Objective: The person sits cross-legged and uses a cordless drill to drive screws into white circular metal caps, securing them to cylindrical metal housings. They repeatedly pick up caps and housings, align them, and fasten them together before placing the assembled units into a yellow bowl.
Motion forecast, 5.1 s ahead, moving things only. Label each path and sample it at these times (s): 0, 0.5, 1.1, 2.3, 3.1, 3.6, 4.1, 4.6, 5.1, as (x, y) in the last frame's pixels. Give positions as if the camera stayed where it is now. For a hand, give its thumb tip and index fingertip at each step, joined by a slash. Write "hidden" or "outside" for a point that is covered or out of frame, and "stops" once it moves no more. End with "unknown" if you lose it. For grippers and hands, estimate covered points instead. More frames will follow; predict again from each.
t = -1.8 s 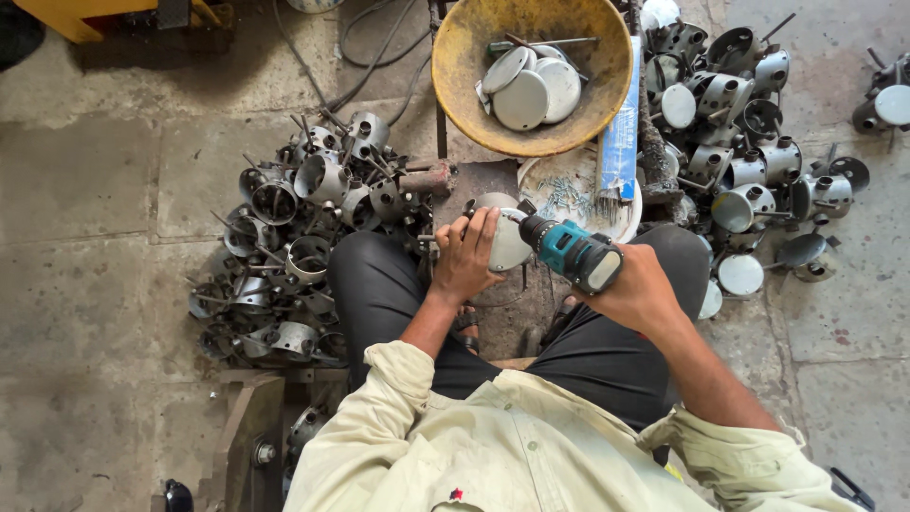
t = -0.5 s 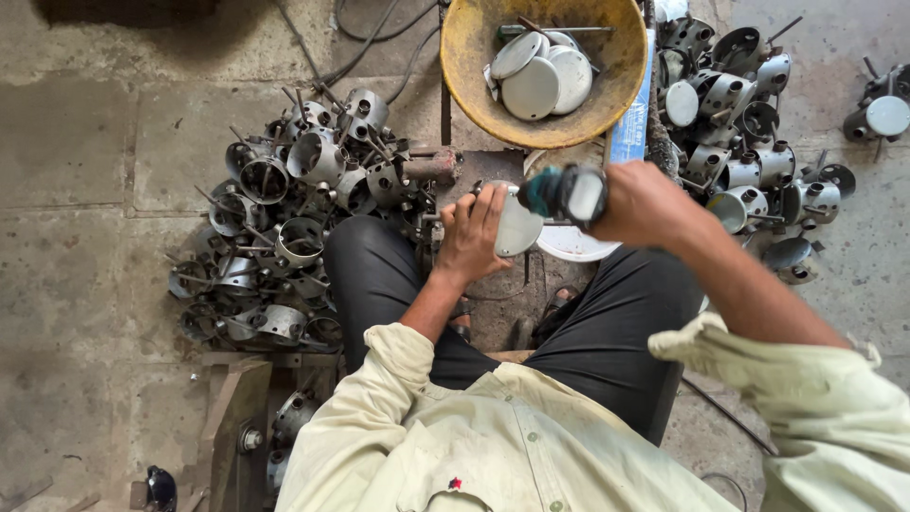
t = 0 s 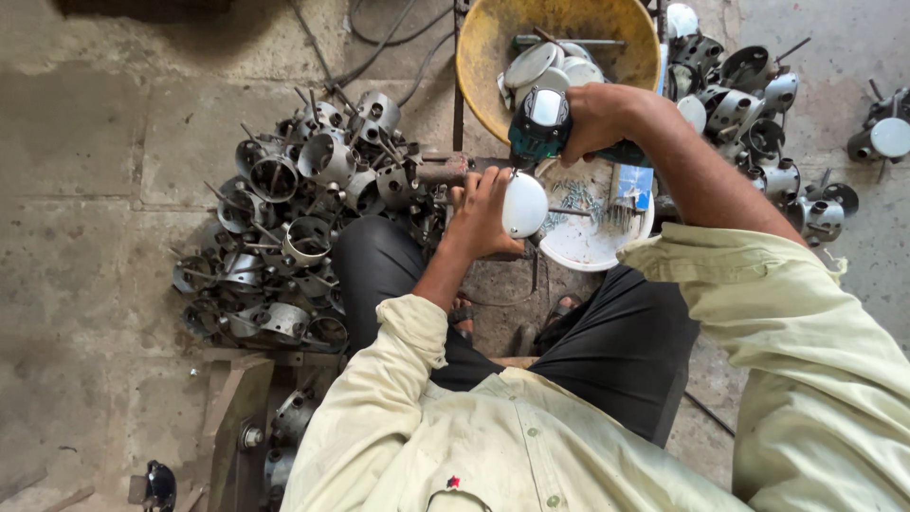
teal cordless drill: (543, 125) (552, 119) (574, 108) (629, 226) (602, 209) (584, 210) stops
cylindrical metal housing with white cap: (519, 206) (520, 203) (519, 201) (516, 189) (507, 190) (511, 194) (500, 194) stops
left hand: (520, 250)/(509, 172) (517, 249)/(509, 168) (519, 247)/(509, 164) (508, 228)/(514, 193) (481, 224)/(488, 212) (493, 251)/(500, 153) (494, 235)/(491, 152) (494, 231)/(496, 156) (493, 225)/(493, 156)
right hand: (570, 165)/(571, 149) (581, 159)/(585, 143) (590, 156)/(588, 124) (597, 247)/(614, 231) (589, 233)/(634, 201) (573, 239)/(614, 205) (494, 241)/(525, 148) (497, 237)/(526, 155) (495, 238)/(517, 152)

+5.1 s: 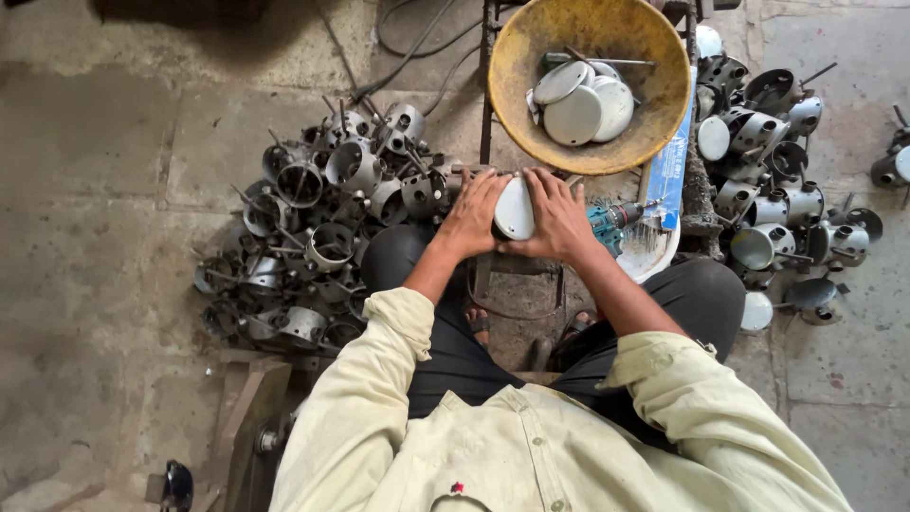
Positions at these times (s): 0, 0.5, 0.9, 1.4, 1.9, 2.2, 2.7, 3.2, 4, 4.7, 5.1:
teal cordless drill: (606, 226) (606, 226) (606, 226) (606, 226) (593, 233) (608, 229) (659, 273) (615, 269) (654, 263) (636, 299) (633, 304)
cylindrical metal housing with white cap: (515, 209) (513, 212) (512, 207) (520, 208) (530, 213) (531, 213) (527, 222) (527, 227) (525, 205) stops
left hand: (507, 240)/(510, 172) (507, 244)/(504, 179) (513, 241)/(500, 176) (504, 249)/(495, 172) (531, 252)/(528, 176) (531, 254)/(527, 173) (526, 259)/(524, 180) (523, 262)/(526, 187) (539, 229)/(528, 164) (564, 220)/(576, 218) (563, 222)/(571, 218)
right hand: (509, 253)/(534, 170) (511, 248)/(514, 170) (511, 249)/(509, 171) (543, 226)/(573, 169) (575, 274)/(621, 225) (593, 258)/(633, 226) (614, 291)/(627, 273) (596, 308)/(595, 275) (635, 306)/(617, 264) (626, 335)/(596, 291) (614, 340)/(593, 291)

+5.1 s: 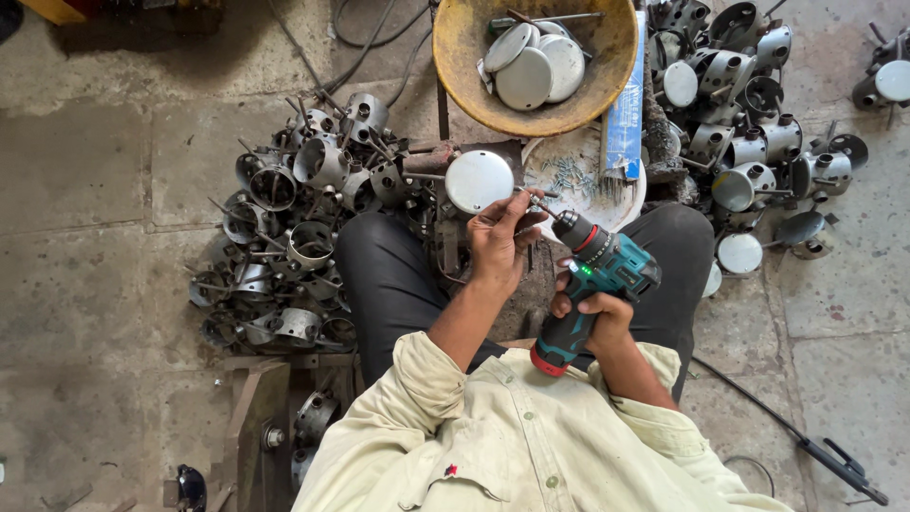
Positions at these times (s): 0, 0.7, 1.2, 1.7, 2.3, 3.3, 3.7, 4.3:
teal cordless drill: (606, 270) (605, 272) (602, 275) (596, 284) (626, 253) (563, 230) (553, 206) (550, 201)
cylindrical metal housing with white cap: (479, 182) (479, 182) (479, 182) (479, 182) (487, 185) (491, 205) stops
left hand: (521, 198)/(528, 193) (521, 198)/(529, 190) (515, 204)/(504, 179) (526, 211)/(520, 178) (503, 209)/(475, 150) (505, 237)/(487, 176) stops
right hand: (590, 308)/(565, 263) (588, 310)/(563, 264) (582, 318)/(559, 270) (589, 316)/(556, 285) (596, 282)/(605, 254) (563, 265)/(564, 207) (563, 241)/(555, 189) (567, 235)/(557, 182)

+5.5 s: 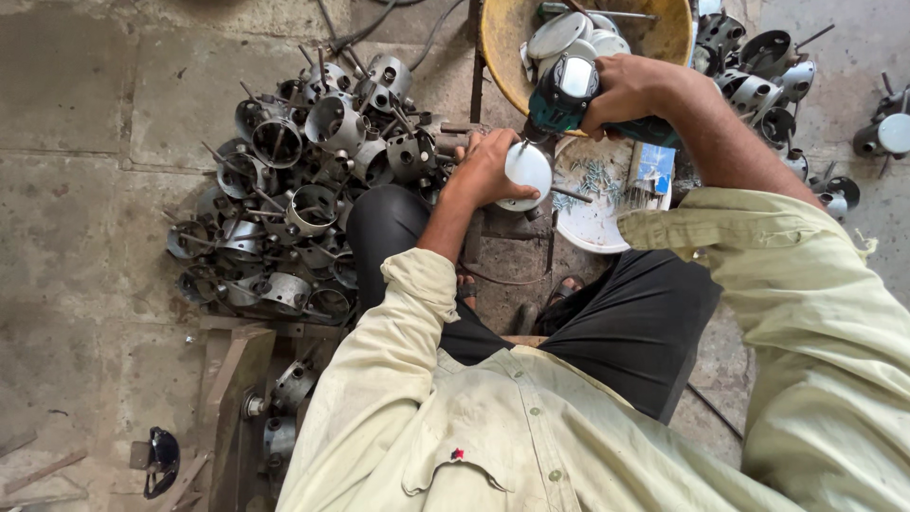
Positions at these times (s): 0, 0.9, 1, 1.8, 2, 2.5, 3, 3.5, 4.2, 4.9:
teal cordless drill: (564, 97) (554, 97) (559, 97) (562, 98) (563, 96) (562, 90) (561, 89) (558, 93) (571, 95) (630, 250)
left hand: (532, 199)/(517, 141) (531, 200)/(520, 142) (532, 200)/(521, 142) (532, 199)/(516, 141) (533, 199)/(516, 141) (532, 198)/(515, 140) (532, 198)/(514, 139) (531, 198)/(513, 140) (528, 199)/(515, 140) (513, 203)/(492, 134)
right hand: (596, 132)/(591, 117) (595, 130)/(591, 98) (595, 129)/(587, 103) (592, 130)/(584, 109) (594, 130)/(592, 109) (597, 130)/(589, 107) (600, 129)/(595, 111) (596, 130)/(585, 109) (604, 133)/(596, 97) (609, 275)/(619, 240)

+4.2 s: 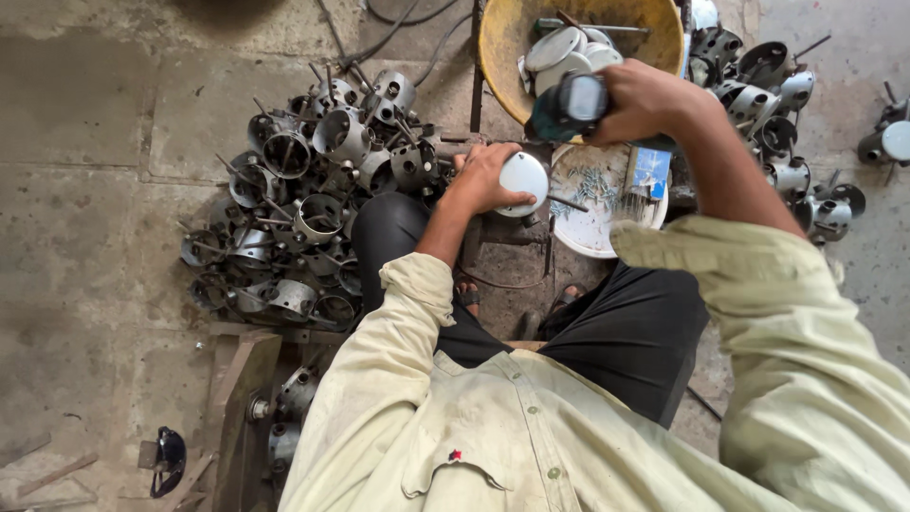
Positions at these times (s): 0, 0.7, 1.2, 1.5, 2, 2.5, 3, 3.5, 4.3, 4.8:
teal cordless drill: (572, 110) (632, 258) (616, 273) (610, 261) (635, 343) (624, 376) stops
left hand: (531, 209)/(518, 152) (517, 212)/(496, 147) (517, 216)/(494, 143) (523, 212)/(499, 140) (518, 209)/(486, 154) (510, 193)/(489, 161) (510, 216)/(497, 159) (506, 212)/(492, 164) stops
right hand: (602, 145)/(594, 111) (611, 282)/(620, 247) (595, 298)/(598, 269) (588, 287)/(594, 253) (656, 369)/(655, 303) (662, 385)/(656, 325) (525, 228)/(541, 150) stops

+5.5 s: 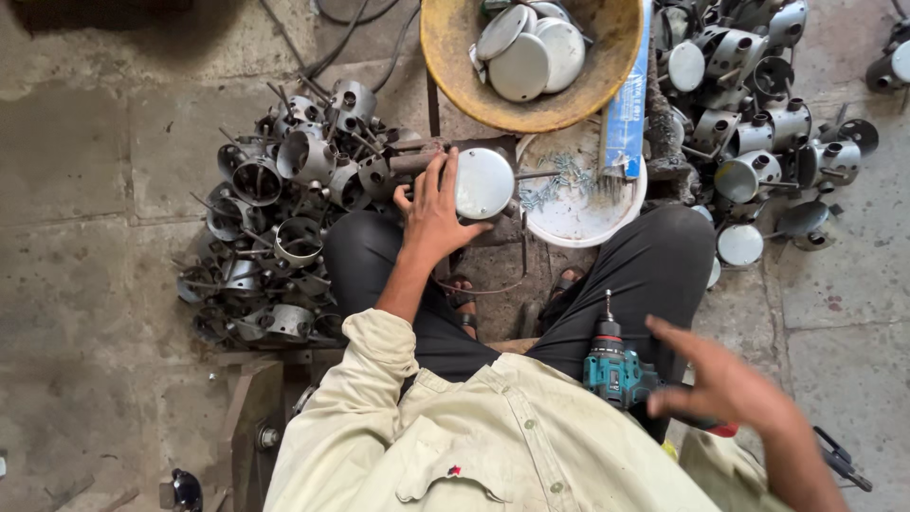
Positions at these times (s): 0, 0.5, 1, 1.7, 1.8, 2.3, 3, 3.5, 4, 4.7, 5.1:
teal cordless drill: (617, 373) (626, 372) (626, 373) (631, 376) (630, 374) (632, 384) (620, 379) stops
cylindrical metal housing with white cap: (481, 183) (497, 180) (505, 210) (487, 191) (484, 190) (487, 181) (485, 175) (484, 174) (478, 172) (476, 175) (494, 180)
left hand: (491, 231)/(450, 153) (511, 223)/(468, 137) (504, 261)/(455, 159) (482, 238)/(484, 156) (480, 238)/(458, 156) (519, 214)/(446, 155) (513, 213)/(446, 154) (518, 211)/(448, 153) (473, 198)/(452, 150) (473, 205)/(450, 157) (502, 189)/(466, 145)
right hand: (644, 404)/(644, 314) (645, 422)/(640, 329) (646, 426)/(641, 331) (649, 425)/(644, 331) (648, 425)/(644, 331) (672, 435)/(651, 348) (502, 210)/(511, 149) (509, 199)/(507, 144) (457, 212)/(509, 122) (459, 213)/(502, 131) (513, 197)/(514, 145)

